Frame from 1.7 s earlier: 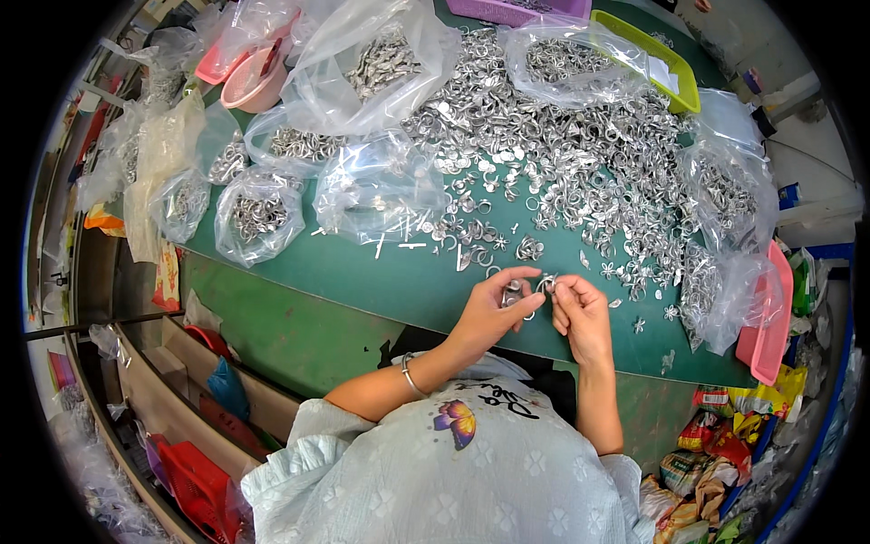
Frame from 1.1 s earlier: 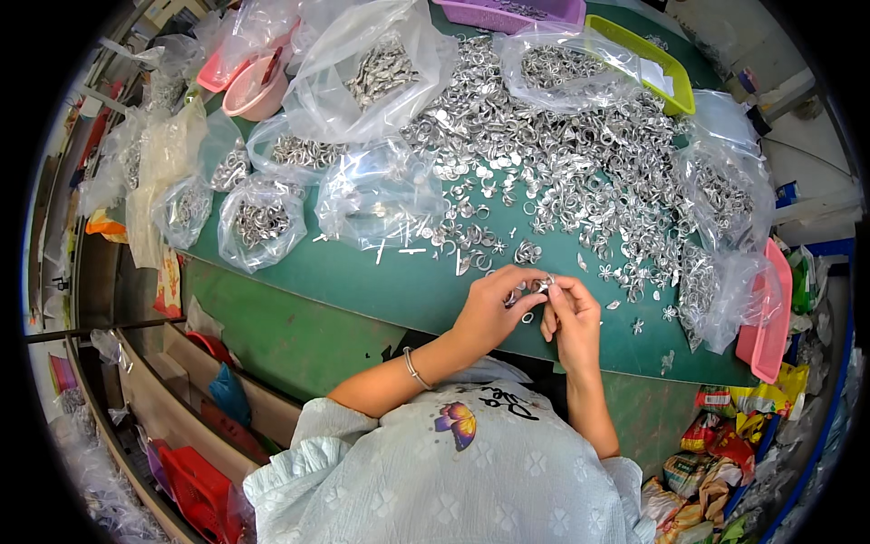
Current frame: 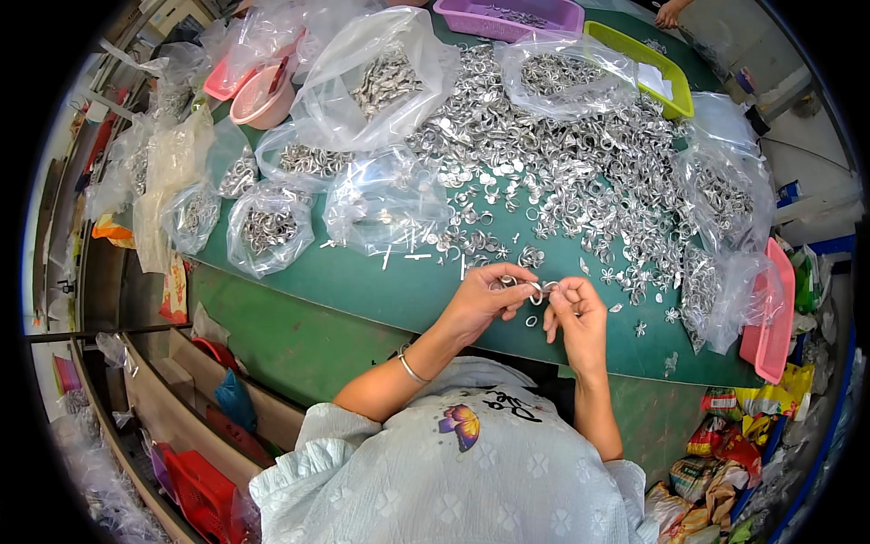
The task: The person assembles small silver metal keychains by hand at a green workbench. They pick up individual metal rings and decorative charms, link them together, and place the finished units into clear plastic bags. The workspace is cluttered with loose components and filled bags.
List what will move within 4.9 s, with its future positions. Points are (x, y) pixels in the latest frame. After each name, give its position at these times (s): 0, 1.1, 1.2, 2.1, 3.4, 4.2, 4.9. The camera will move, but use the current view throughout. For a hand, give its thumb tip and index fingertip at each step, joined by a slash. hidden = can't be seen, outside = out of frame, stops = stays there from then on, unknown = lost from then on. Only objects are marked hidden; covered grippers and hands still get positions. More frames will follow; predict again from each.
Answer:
bunch of silver rings: (508, 282) (498, 281) (496, 278) (487, 305) (507, 313) (506, 295) (490, 293)
silver metal ring: (546, 288) (561, 290) (563, 292) (545, 280) (544, 300) (537, 297) (545, 291)
left hand: (530, 288)/(535, 281) (514, 280)/(522, 275) (508, 275)/(514, 268) (476, 311)/(513, 272) (516, 295)/(531, 282) (524, 292)/(529, 285) (511, 296)/(518, 294)
right hand: (554, 291)/(552, 291) (571, 272)/(558, 284) (574, 272)/(560, 282) (553, 283)/(543, 253) (542, 300)/(532, 286) (544, 303)/(545, 296) (552, 294)/(548, 281)

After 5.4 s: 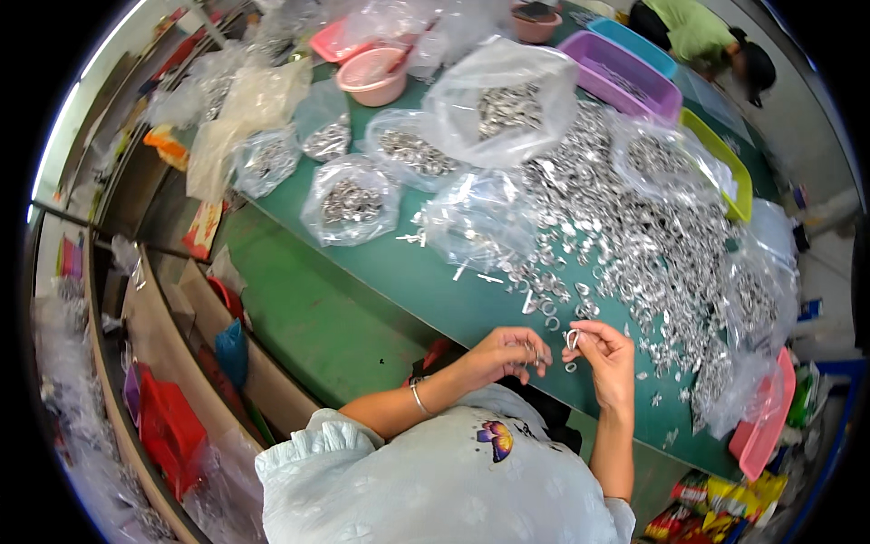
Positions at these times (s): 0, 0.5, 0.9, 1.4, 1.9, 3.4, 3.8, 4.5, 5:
bunch of silver rings: (525, 356) (501, 361) (496, 355) (520, 363) hidden (448, 313) (450, 314) hidden hidden
small cluster of silver charms: (586, 309) (586, 309) (586, 309) (594, 311) (597, 335) stops
silver metal ring: hidden hidden (527, 340) hidden hidden (491, 286) (480, 282) hidden hidden
left hand: (534, 355)/(538, 354) (508, 355)/(512, 354) (514, 334)/(529, 328) (540, 335)/(555, 339) (554, 342)/(563, 337) (482, 299)/(484, 273) (456, 283)/(473, 274) (498, 317)/(509, 303) (517, 278)/(527, 263)
right hand: (579, 332)/(572, 321) (497, 178)/(483, 163) (564, 327)/(558, 320) (593, 319)/(598, 306) (604, 320)/(609, 310) (503, 277)/(494, 284) (493, 265)/(485, 277) (562, 261)/(573, 233) (586, 271)/(585, 263)

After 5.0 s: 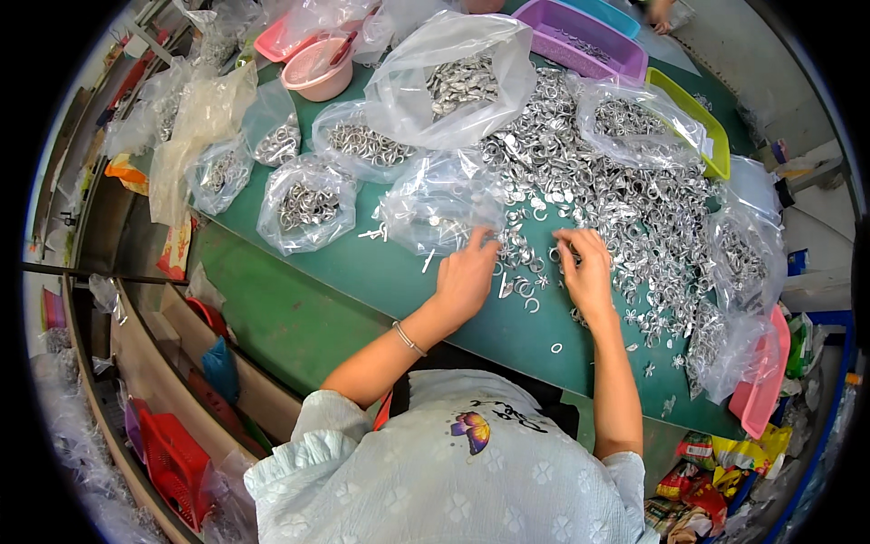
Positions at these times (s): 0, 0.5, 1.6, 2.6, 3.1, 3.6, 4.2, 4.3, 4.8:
bunch of silver rings: hidden (471, 293) (490, 300) (487, 323) (468, 290) (483, 288) (502, 287) (504, 286) (507, 310)
silver ring with charm: (556, 253) (550, 236) (523, 292) (516, 313) (568, 288) hidden hidden hidden hidden
linked silver rings: hidden hidden hidden hidden (538, 266) (544, 260) (553, 277) (557, 276) (537, 288)
left hand: (491, 262)/(499, 245) (487, 270)/(493, 267) (513, 301)/(516, 292) (495, 306)/(510, 302) (491, 287)/(497, 275) (514, 263)/(508, 249) (512, 254)/(515, 267) (513, 256)/(518, 267) (519, 280)/(531, 284)
right hand: (563, 247)/(561, 239) (555, 236)/(556, 237) (528, 293)/(531, 293) (525, 318)/(529, 327) (569, 288)/(571, 304) (548, 259)/(554, 263) (562, 279)/(562, 280) (566, 280)/(566, 277) (545, 291)/(545, 276)

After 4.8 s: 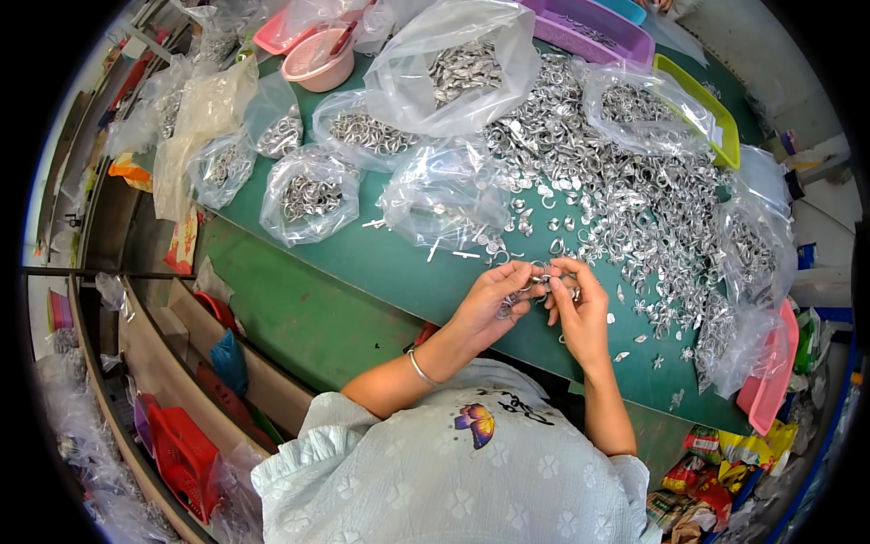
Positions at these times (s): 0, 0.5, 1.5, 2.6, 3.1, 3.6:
linked silver rings: (542, 277) (547, 291) (547, 299) (558, 312) stops
left hand: (524, 269)/(537, 272) (533, 289)/(531, 287) (530, 304)/(528, 305) (548, 298)/(555, 288) (554, 298)/(566, 286) (551, 295)/(558, 287)
right hand: (551, 280)/(551, 265) (555, 292)/(556, 289) (544, 308)/(539, 304) (558, 312)/(561, 307) (569, 302)/(565, 304) (558, 311)/(561, 306)

